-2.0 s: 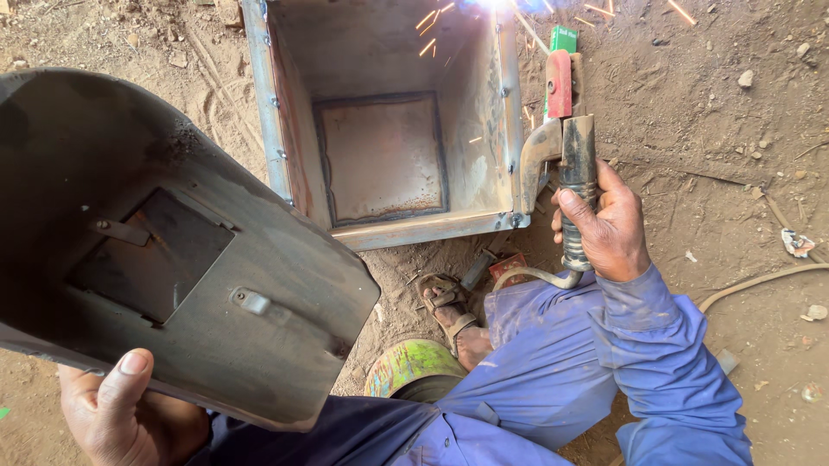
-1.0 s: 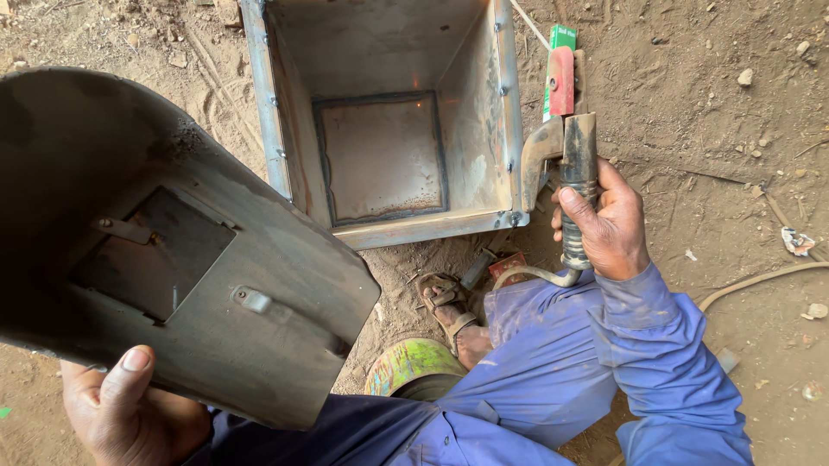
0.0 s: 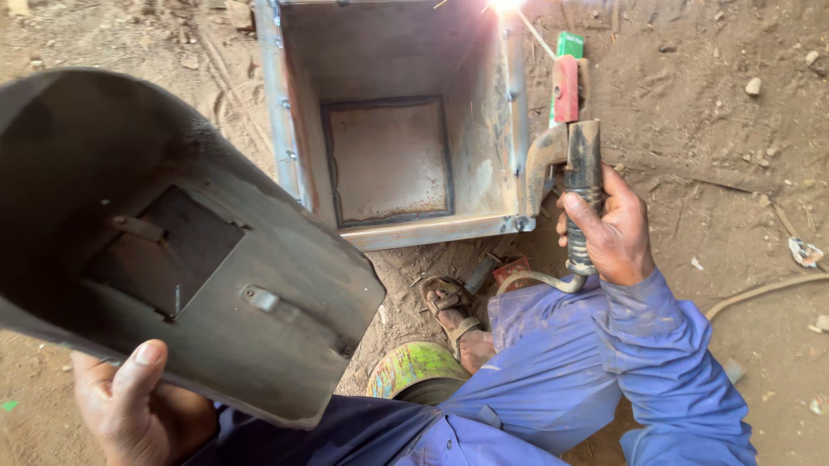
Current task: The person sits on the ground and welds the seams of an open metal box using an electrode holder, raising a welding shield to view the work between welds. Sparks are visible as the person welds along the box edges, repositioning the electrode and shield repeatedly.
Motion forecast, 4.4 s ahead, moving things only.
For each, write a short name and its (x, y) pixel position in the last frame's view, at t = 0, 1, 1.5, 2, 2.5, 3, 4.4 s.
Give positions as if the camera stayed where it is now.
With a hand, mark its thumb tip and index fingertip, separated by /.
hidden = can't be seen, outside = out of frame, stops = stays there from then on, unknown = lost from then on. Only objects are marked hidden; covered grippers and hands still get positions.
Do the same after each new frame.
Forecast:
dark grey handheld welding shield: (184, 243) (211, 253) (212, 254) (212, 253) (176, 249) (178, 249) (185, 247)
left hand: (156, 346)/(139, 307) (198, 312)/(152, 276) (197, 312)/(151, 274) (197, 313)/(152, 275) (179, 327)/(140, 303) (162, 337)/(128, 298) (171, 316)/(130, 289)

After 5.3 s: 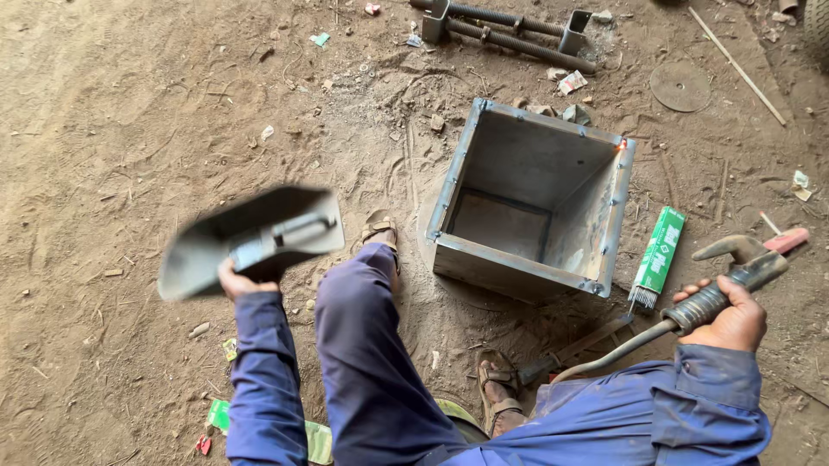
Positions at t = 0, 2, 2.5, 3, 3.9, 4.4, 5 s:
dark grey handheld welding shield: (249, 241) (283, 335) stops
red-tipped electrode holder with welding rod: (741, 278) (733, 301) (736, 313) (752, 336) (714, 285) (728, 281) (703, 291)
right hand: (723, 270)/(713, 271) (716, 273)/(705, 276) (723, 298)/(712, 296) (741, 336)/(728, 326) (702, 286)/(692, 285) (706, 286)/(705, 278) (697, 311)/(679, 292)

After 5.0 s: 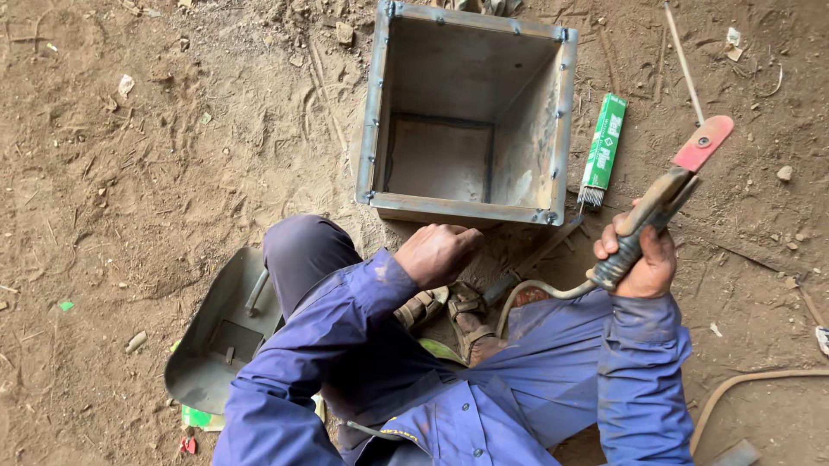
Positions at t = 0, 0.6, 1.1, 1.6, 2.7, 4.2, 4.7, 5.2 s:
red-tipped electrode holder with welding rod: (658, 202) (551, 227) (469, 193) (485, 194) (476, 191) (476, 191) (477, 189) (470, 190)
left hand: (472, 253)/(471, 243) (492, 301)/(498, 247) (464, 268)/(450, 209) (463, 290)/(446, 220) (455, 284)/(441, 215) stops
right hand: (653, 224)/(634, 205) (551, 247)/(537, 233) (471, 247)/(486, 184) (458, 251)/(498, 178) (453, 246)/(491, 176) (451, 248)/(490, 175) (458, 241)/(489, 171) (451, 246)/(488, 167)

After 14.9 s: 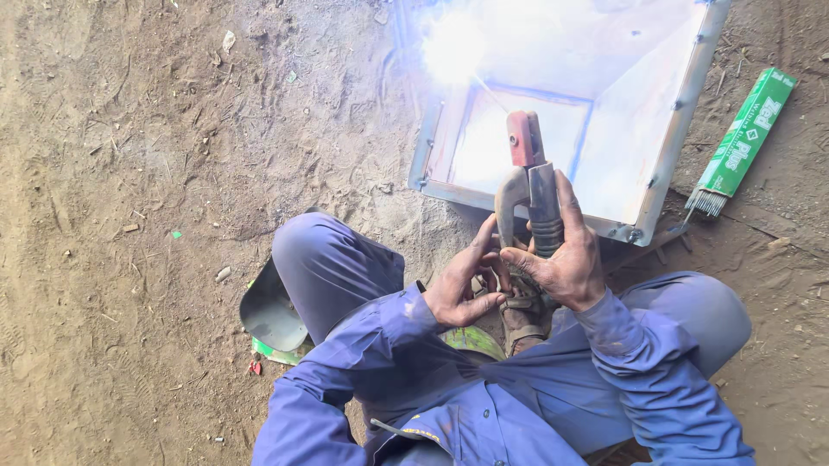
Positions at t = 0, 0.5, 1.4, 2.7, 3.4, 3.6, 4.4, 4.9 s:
red-tipped electrode holder with welding rod: (539, 192) (539, 191) (540, 193) (543, 220) (543, 242) (543, 243) (541, 237) (537, 234)
left hand: (500, 299)/(493, 213) (502, 299)/(495, 215) (501, 298)/(493, 215) (507, 331)/(501, 241) (492, 324)/(503, 265) (489, 321)/(502, 267) (487, 316)/(502, 260) (485, 313)/(497, 259)
right hand: (504, 254)/(559, 171) (504, 255)/(559, 171) (503, 256)/(560, 170) (510, 285)/(567, 203) (509, 307)/(565, 223) (510, 308)/(565, 222) (509, 303)/(561, 217) (505, 301)/(558, 214)

